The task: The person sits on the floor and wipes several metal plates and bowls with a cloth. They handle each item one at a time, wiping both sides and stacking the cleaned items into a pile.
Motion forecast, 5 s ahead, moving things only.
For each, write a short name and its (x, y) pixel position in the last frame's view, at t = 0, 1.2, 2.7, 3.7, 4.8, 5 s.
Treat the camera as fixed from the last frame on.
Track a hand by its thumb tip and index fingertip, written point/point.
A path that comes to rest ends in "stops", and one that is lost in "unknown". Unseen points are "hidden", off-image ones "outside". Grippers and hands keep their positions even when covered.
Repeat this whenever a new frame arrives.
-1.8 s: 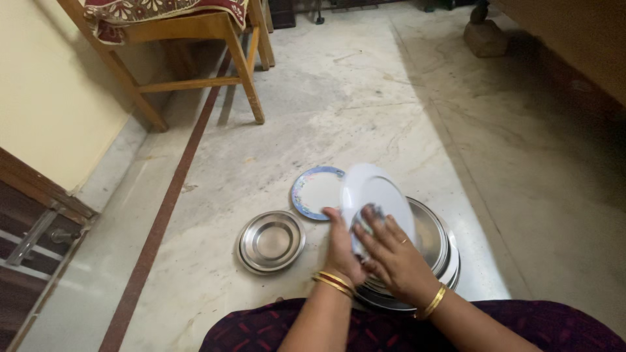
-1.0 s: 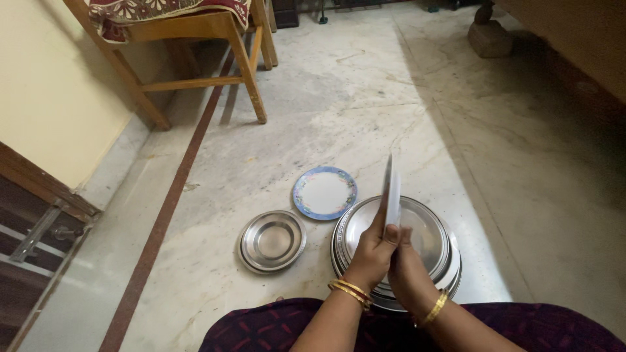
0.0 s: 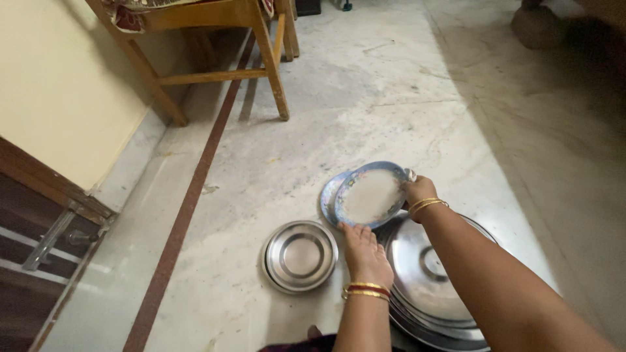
blue-rimmed floral plate: (371, 195) (354, 197) (320, 215) (303, 246) stops
stack of small steel bowls: (300, 255) (299, 251) (319, 222) (295, 251) stops
patterned wiping cloth: (410, 176) (342, 238) (346, 204) (476, 259) (488, 254) (487, 253)
left hand: (340, 224)/(361, 224) (272, 256)/(258, 257) (295, 224)/(281, 234) (377, 252)/(378, 251) (406, 263)/(401, 261) (414, 259)/(410, 245)
right hand: (400, 181)/(398, 181) (338, 247)/(336, 246) (346, 214)/(353, 203) (487, 242)/(485, 252) (486, 253)/(494, 257) (490, 252)/(498, 256)

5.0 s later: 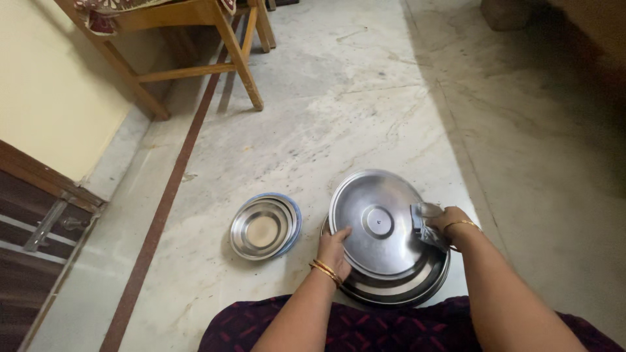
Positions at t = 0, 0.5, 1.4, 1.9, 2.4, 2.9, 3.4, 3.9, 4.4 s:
patterned wiping cloth: (426, 223) (349, 225) (324, 258) (360, 162) (327, 179) (357, 165) (330, 240) (393, 185) (313, 187)
domed steel lid: (379, 223) (350, 206) (359, 216) (368, 231) (369, 230) (364, 229) (342, 198) (339, 205) (369, 220)
left hand: (349, 227)/(350, 217) (302, 217)/(336, 202) (295, 218)/(331, 214) (309, 221)/(353, 208) (306, 217)/(349, 205) (304, 218)/(349, 208) (272, 213)/(312, 195) (271, 213)/(319, 196) (295, 215)/(339, 204)
right hand: (428, 222)/(437, 225) (354, 248)/(351, 234) (326, 274)/(314, 235) (338, 180)/(352, 146) (327, 201)/(324, 179) (350, 180)/(357, 155) (337, 270)/(321, 257) (401, 197)/(402, 172) (315, 216)/(308, 181)

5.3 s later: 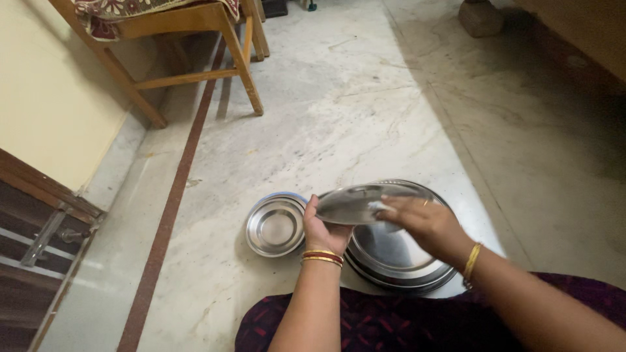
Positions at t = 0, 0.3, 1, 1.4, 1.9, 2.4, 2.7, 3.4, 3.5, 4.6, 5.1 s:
patterned wiping cloth: (381, 208) (351, 218) (349, 173) (366, 197) (389, 140) (365, 202) (368, 166) (381, 170) (379, 174) (375, 227) (379, 233)
domed steel lid: (367, 204) (360, 193) (378, 203) (347, 188) (383, 205) (353, 195) (366, 205) (361, 204) (353, 201) (279, 212) (281, 222)
left hand: (311, 193)/(337, 185) (305, 194)/(338, 179) (332, 195)/(369, 184) (288, 195)/(329, 173) (322, 193)/(369, 195) (296, 198)/(332, 175) (315, 198)/(359, 181) (313, 200)/(355, 184) (307, 200)/(350, 183) (304, 204)/(304, 180) (324, 239)/(305, 215)
right hand: (392, 219)/(380, 211) (354, 239)/(342, 208) (345, 179)/(353, 150) (361, 212)/(355, 179) (384, 147)/(381, 126) (364, 222)/(361, 190) (362, 181)/(359, 153) (377, 175)/(374, 156) (374, 183)/(371, 161) (382, 210)/(369, 212) (387, 216)/(373, 221)

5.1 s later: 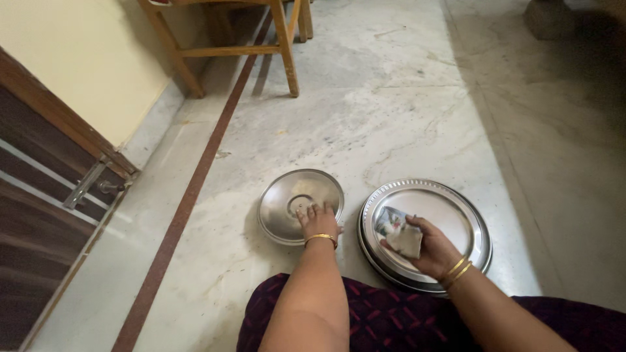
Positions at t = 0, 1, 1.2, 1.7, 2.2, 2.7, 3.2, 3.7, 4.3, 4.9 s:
patterned wiping cloth: (398, 232) (448, 226) (454, 224) (446, 205) (463, 188) (388, 211) (457, 168) (398, 204) (402, 219) (530, 197)
flat smooth-rimmed steel plate: (423, 229) (442, 241) (445, 240) (456, 228) (625, 267) (487, 178) (622, 255) (570, 215) (492, 180) (485, 192)
left hand: (340, 229)/(325, 202) (375, 249)/(360, 238) (376, 244)/(354, 227) (376, 208)/(377, 205) (382, 207)/(389, 194) (334, 177)/(359, 166) (414, 201)/(431, 200) (366, 195)/(400, 194) (349, 178)/(355, 170) (369, 178)/(363, 174)
right hand: (410, 216)/(393, 219) (454, 229)/(457, 227) (461, 224)/(463, 226) (448, 213)/(438, 211) (451, 204)/(462, 173) (404, 249)/(385, 216) (435, 205)/(457, 165) (395, 241)/(395, 200) (395, 243)/(401, 196) (513, 188)/(503, 193)

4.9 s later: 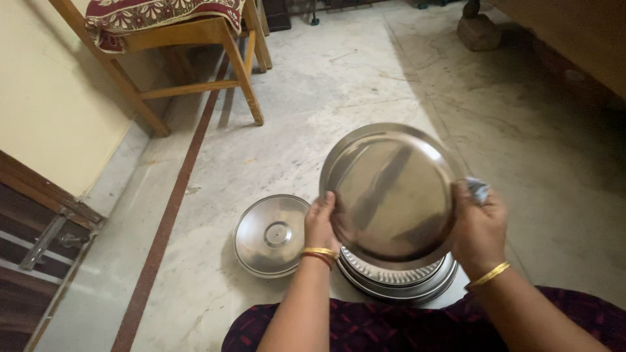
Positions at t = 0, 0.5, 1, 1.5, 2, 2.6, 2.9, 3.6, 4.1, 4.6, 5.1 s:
patterned wiping cloth: (476, 192) (470, 180) (391, 185) (351, 220) (442, 172) (358, 214) (372, 197) (459, 184) (386, 213) (382, 199) (364, 226)
flat smooth-rimmed steel plate: (393, 196) (371, 188) (414, 226) (364, 205) (415, 229) (362, 201) (383, 202) (389, 192) (370, 192) (427, 234) (338, 193)
left hand: (334, 193)/(330, 190) (319, 195)/(349, 181) (372, 214)/(416, 217) (303, 205)/(354, 194) (369, 214)/(411, 216) (311, 201)/(364, 198) (338, 202)/(380, 194) (312, 190)/(337, 189) (325, 202)/(340, 186) (368, 211)/(389, 207) (279, 198)/(305, 179)
right hand: (460, 186)/(453, 191) (468, 186)/(456, 195) (402, 207)/(395, 176) (362, 265)/(347, 237) (436, 186)/(434, 162) (363, 255)/(352, 224) (373, 238)/(365, 203) (450, 187)/(446, 184) (387, 229)/(393, 193) (370, 235)/(384, 192) (370, 244)/(358, 216)

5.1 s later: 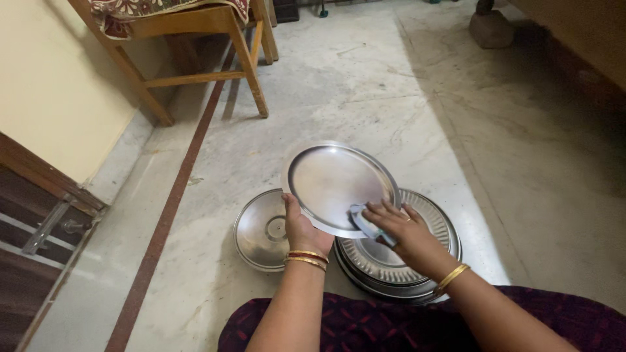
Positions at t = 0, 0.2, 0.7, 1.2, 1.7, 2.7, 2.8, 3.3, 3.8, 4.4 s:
patterned wiping cloth: (369, 223) (391, 208) (383, 218) (372, 236) (424, 209) (366, 234) (377, 255) (402, 191) (368, 248) (415, 234)
flat smooth-rimmed steel plate: (342, 189) (341, 198) (272, 206) (276, 226) (281, 226) stops
left hand: (284, 193)/(310, 174) (285, 196)/(311, 179) (242, 232)/(236, 230) (257, 261)/(256, 258) (349, 237)/(336, 228) (354, 239)/(340, 227) (341, 226)/(351, 241) (335, 221)/(348, 243) (348, 240)/(338, 228) (375, 275)/(377, 261)
right hand: (374, 241)/(363, 212) (396, 216)/(386, 207) (396, 215)/(378, 214) (386, 229)/(368, 230) (428, 212)/(423, 205) (365, 250)/(359, 223) (379, 270)/(365, 242) (396, 207)/(406, 181) (387, 269)/(361, 251) (428, 240)/(417, 236)

